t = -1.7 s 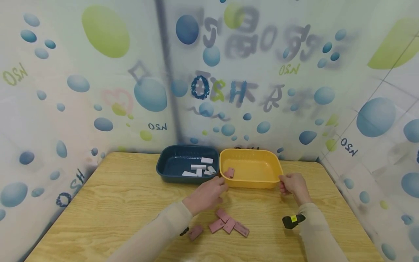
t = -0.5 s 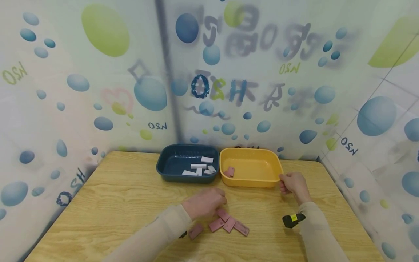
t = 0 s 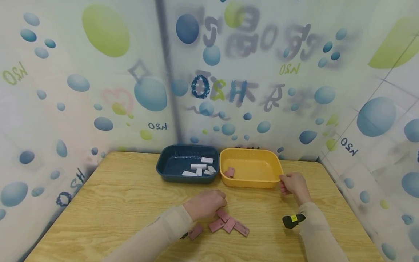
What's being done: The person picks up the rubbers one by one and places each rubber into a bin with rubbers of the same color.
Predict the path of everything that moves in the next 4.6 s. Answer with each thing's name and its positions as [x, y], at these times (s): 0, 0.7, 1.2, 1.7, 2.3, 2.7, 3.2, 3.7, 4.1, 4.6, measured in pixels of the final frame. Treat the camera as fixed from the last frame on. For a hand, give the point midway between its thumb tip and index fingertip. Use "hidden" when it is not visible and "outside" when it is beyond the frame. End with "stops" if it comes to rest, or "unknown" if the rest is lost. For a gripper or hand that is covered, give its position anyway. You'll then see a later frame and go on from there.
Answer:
pink rubber: [223, 215] [223, 215] [225, 209] [231, 199] [234, 186] [236, 182] [236, 177] [237, 175] stops
left hand: [215, 209] [215, 212] [218, 206] [225, 198] [228, 186] [230, 178] [230, 178] [231, 176] stops

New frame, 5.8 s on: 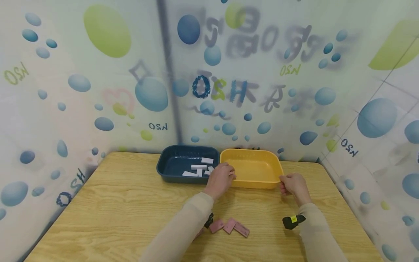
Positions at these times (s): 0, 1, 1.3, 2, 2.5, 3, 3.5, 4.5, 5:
left hand: [232, 174] [224, 174] [216, 181] [202, 195] [196, 211] [195, 223] [190, 235] [185, 236] [188, 229]

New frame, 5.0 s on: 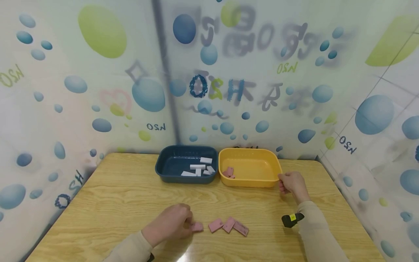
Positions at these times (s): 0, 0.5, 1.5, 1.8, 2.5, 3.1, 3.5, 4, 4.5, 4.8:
pink rubber: [196, 227] [200, 218] [219, 195] [222, 190] [226, 181] [227, 177] [228, 174] [229, 174] [230, 173] [232, 172]
left hand: [187, 229] [192, 221] [210, 198] [213, 193] [217, 184] [218, 180] [220, 178] [221, 177] [222, 176] [225, 175]

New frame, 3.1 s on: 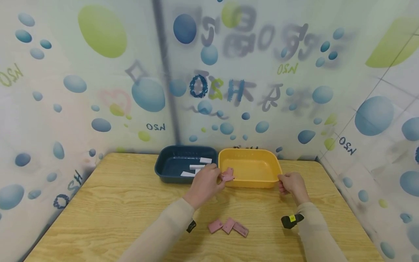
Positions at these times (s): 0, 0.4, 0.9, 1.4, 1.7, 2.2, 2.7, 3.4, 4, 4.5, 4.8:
pink rubber: [227, 178] [228, 175] [229, 175] [230, 174] [232, 172] [235, 170] [234, 168] [234, 170] [238, 174] stops
left hand: [217, 181] [219, 179] [221, 178] [221, 177] [224, 175] [229, 173] stops

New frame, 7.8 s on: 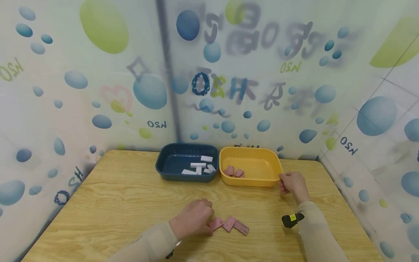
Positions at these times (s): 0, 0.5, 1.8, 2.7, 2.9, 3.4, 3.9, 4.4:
pink rubber: [216, 224] [216, 222] [221, 201] [229, 188] [229, 185] [233, 177] [237, 174] [240, 173]
left hand: [206, 229] [206, 223] [214, 203] [221, 189] [223, 186] [225, 179] [231, 175] [233, 175]

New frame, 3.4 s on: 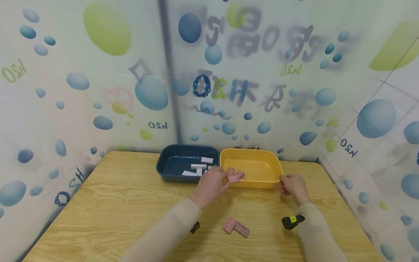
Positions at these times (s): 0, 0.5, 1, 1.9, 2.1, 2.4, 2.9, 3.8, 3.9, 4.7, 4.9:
pink rubber: [234, 178] [238, 175] [241, 174] [245, 174] [246, 174] [245, 176] stops
left hand: [226, 181] [231, 176] [233, 177] [238, 176] [239, 176] [241, 176] [239, 174] [241, 182] [241, 183] [226, 205] [223, 215]

